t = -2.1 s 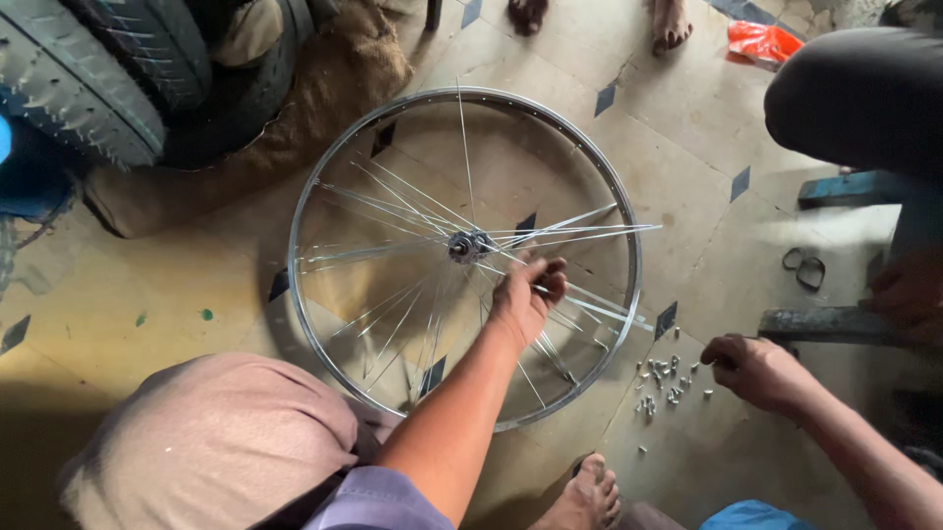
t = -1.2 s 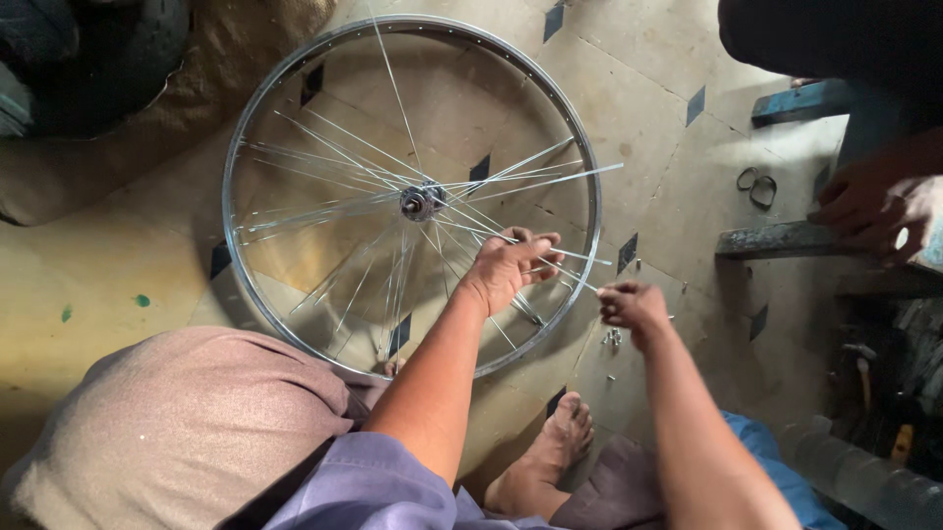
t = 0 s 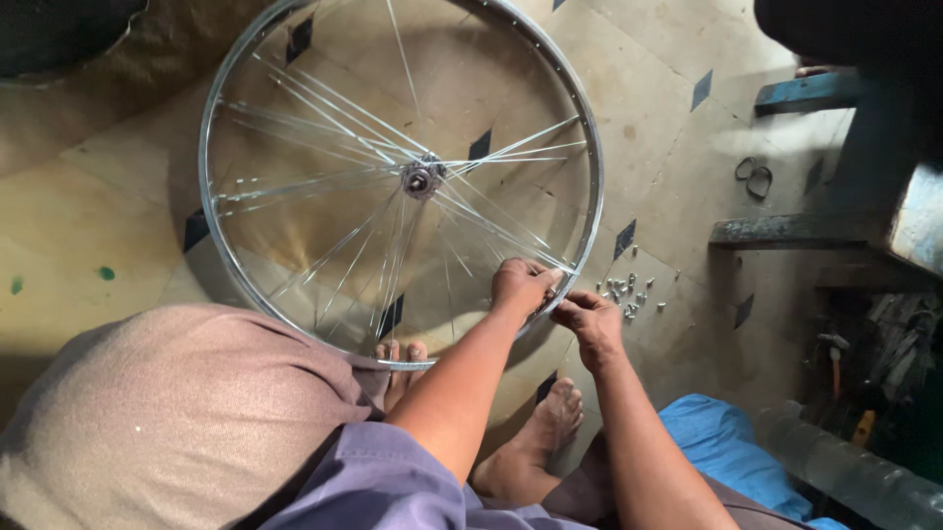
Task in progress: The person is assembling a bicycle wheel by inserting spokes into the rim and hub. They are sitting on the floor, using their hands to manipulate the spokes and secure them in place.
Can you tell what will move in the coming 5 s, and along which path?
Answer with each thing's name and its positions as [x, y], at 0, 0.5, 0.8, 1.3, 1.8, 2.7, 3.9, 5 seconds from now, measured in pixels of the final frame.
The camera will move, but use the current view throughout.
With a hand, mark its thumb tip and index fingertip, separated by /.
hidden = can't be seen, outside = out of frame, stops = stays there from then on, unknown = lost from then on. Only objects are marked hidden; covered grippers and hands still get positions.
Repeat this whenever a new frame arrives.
left hand: [560, 272]/[553, 279] [560, 270]/[551, 278] [560, 272]/[549, 278] [560, 271]/[551, 280] [558, 268]/[546, 278] [561, 269]/[550, 279] [547, 289]/[549, 276] [568, 286]/[559, 280]
right hand: [559, 303]/[557, 297] [561, 300]/[560, 294] [561, 300]/[560, 296] [565, 298]/[564, 292] [562, 299]/[560, 296] [564, 297]/[569, 281] [574, 259]/[569, 288] [596, 290]/[605, 284]

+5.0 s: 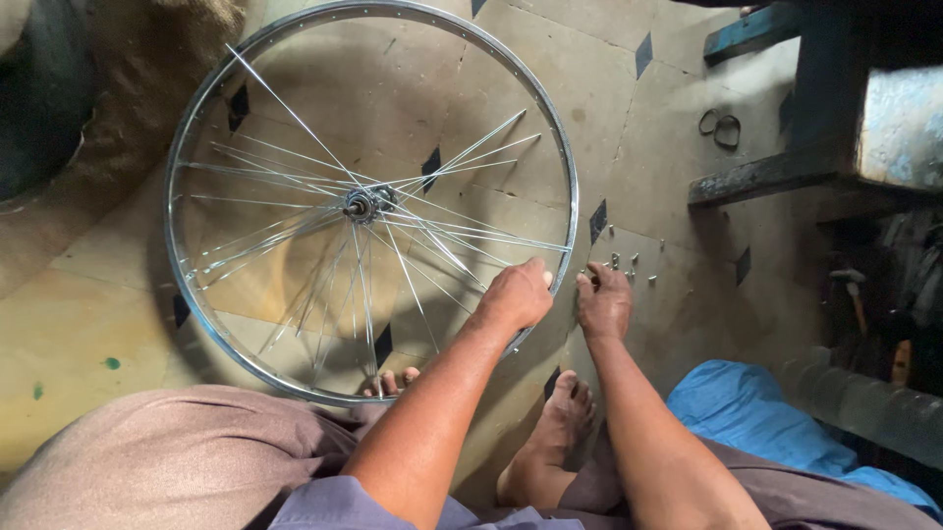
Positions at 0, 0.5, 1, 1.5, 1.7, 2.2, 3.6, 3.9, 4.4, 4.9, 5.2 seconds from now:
silver spoked bicycle wheel: [371, 203] [379, 203] [371, 210] [369, 218] [367, 219] [363, 223] [352, 224] [354, 222] [348, 221] [355, 229] [360, 230]
left hand: [545, 282]/[537, 277] [546, 292]/[542, 277] [519, 312]/[516, 281] [503, 336]/[501, 315] [502, 337]/[504, 314] [497, 317]/[502, 309] [524, 280]/[527, 279] [523, 282]/[527, 280] [523, 286]/[517, 270] [530, 292]/[517, 267] [535, 291]/[524, 273]
right hand: [583, 278]/[591, 269] [606, 227]/[609, 230] [485, 262]/[485, 254] [477, 264]/[473, 257] [514, 185]/[517, 175] [519, 195]/[527, 185] [543, 290]/[543, 287] [540, 287]/[539, 282] [553, 271]/[545, 269] [555, 280]/[548, 276] [547, 289]/[544, 279]

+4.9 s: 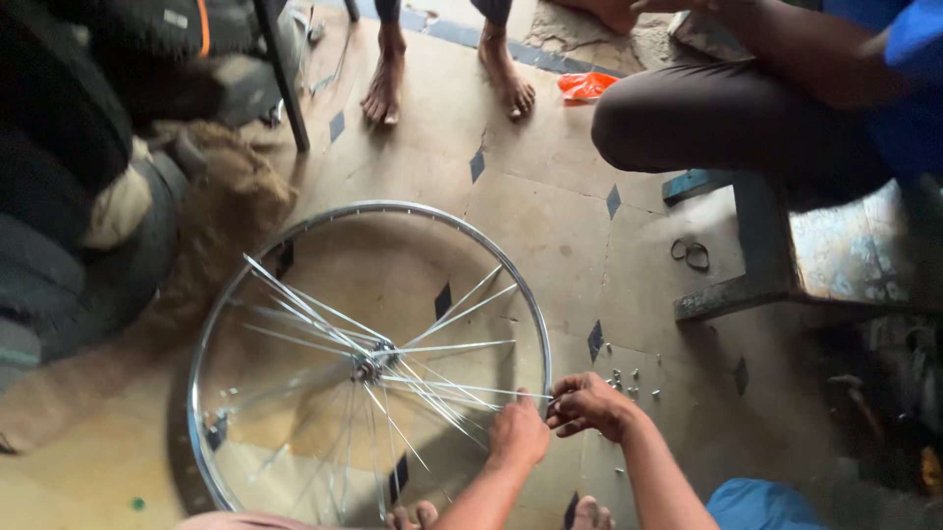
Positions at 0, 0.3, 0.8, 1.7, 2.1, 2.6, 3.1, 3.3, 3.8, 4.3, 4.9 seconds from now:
silver spoked bicycle wheel: [373, 368] [378, 369] [378, 369] [370, 363] [366, 365] [366, 366] [375, 370] [374, 371] [374, 371] [424, 335] [418, 339]
left hand: [536, 420]/[522, 396] [541, 419]/[529, 401] [547, 419]/[531, 402] [536, 421]/[523, 412] [539, 425]/[521, 398] [532, 425]/[527, 419] [536, 424]/[530, 415] [543, 429]/[535, 416] [547, 447]/[543, 436] [494, 487]/[492, 476] [510, 442]/[488, 452]
right hand: [558, 407]/[552, 403] [552, 417]/[549, 406] [549, 420]/[545, 414] [548, 423]/[544, 418] [546, 425]/[543, 417] [602, 410]/[608, 411] [590, 365]/[597, 359] [488, 352]/[487, 343] [366, 378]/[357, 372] [419, 326]/[416, 320] [490, 391]/[484, 374]

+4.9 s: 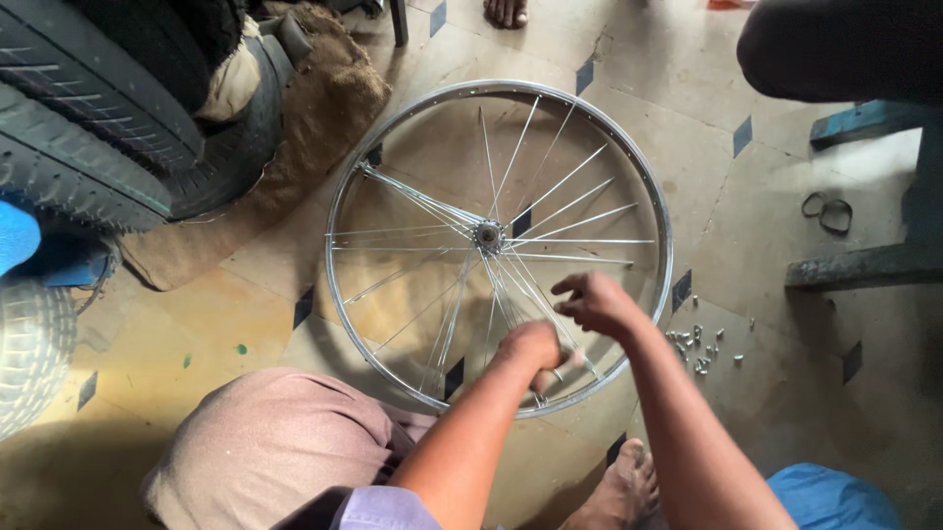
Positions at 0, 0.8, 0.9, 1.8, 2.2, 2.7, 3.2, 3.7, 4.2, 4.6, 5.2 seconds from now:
silver spoked bicycle wheel: [495, 244] [478, 243] [474, 241] [475, 239] [489, 234] [496, 236] [480, 240] stops
left hand: [568, 361]/[545, 365] [526, 260]/[524, 244] [517, 250]/[519, 235] [546, 307]/[552, 261] [562, 285]/[554, 278] [553, 276]/[533, 253] [576, 380]/[586, 377] [608, 369]/[608, 360] [611, 365]/[609, 360] [610, 373]/[611, 364] [608, 372]/[604, 357]
right hand: [559, 309]/[555, 292] [578, 317]/[571, 306] [584, 309]/[579, 291] [694, 323]/[696, 327] [680, 333]/[680, 337] [685, 323]/[686, 327] [650, 346]/[651, 342] [627, 380]/[630, 375] [626, 378]/[630, 368] [648, 365]/[640, 365] [635, 360]/[631, 364]

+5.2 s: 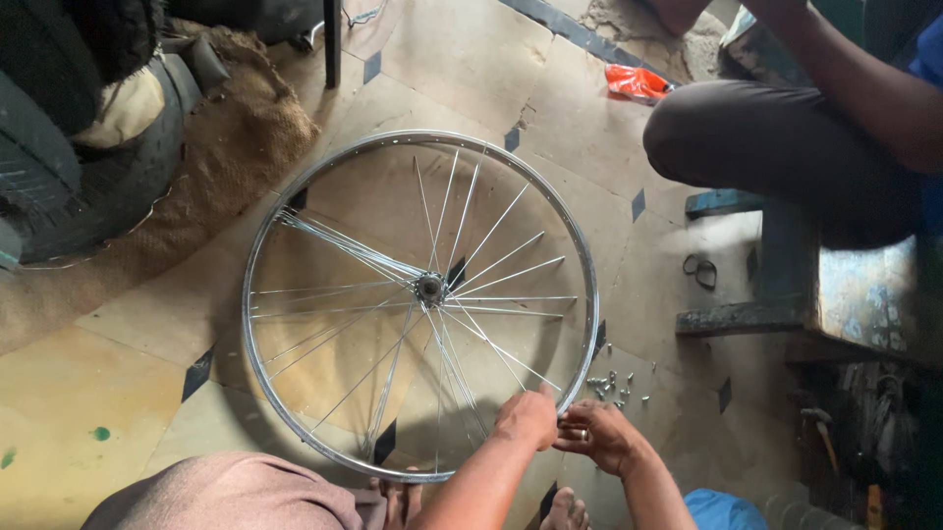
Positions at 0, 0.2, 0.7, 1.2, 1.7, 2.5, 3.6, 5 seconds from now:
left hand: [546, 423]/[540, 407] [545, 422]/[538, 402] [534, 418]/[535, 404] [526, 429]/[526, 425] [558, 397]/[548, 375] [568, 375]/[565, 376] [571, 384]/[562, 381] [567, 399]/[559, 384]
right hand: [569, 409]/[564, 412] [571, 424]/[564, 413] [615, 444]/[622, 453] [599, 467]/[607, 463] [566, 407]/[565, 400] [581, 387]/[583, 368] [590, 373]/[588, 387] [595, 439]/[599, 441]

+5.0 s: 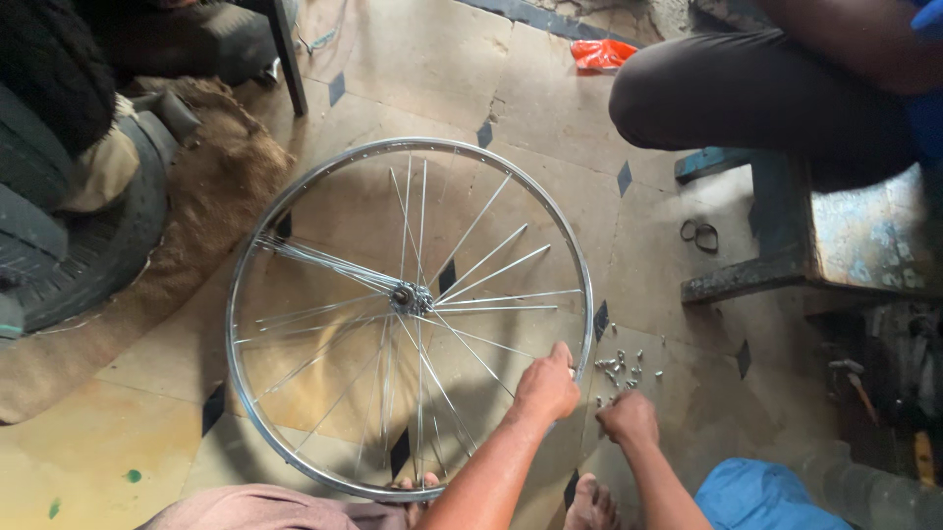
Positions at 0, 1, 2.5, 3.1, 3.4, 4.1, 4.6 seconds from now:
silver spoked bicycle wheel: [411, 311] [394, 321] [402, 325] [408, 317] [406, 323] [413, 321] [411, 300]
left hand: [569, 378]/[560, 363] [462, 317]/[465, 337] [378, 291]/[350, 281] [377, 293]/[350, 260] [374, 293]/[330, 276] [402, 293]/[392, 270] [478, 317]/[458, 329]
right hand: [608, 412]/[612, 413] [542, 399]/[543, 396] [522, 420]/[524, 417] [522, 425]/[524, 422] [523, 430]/[526, 425] [522, 435]/[524, 432] [512, 427]/[514, 425]

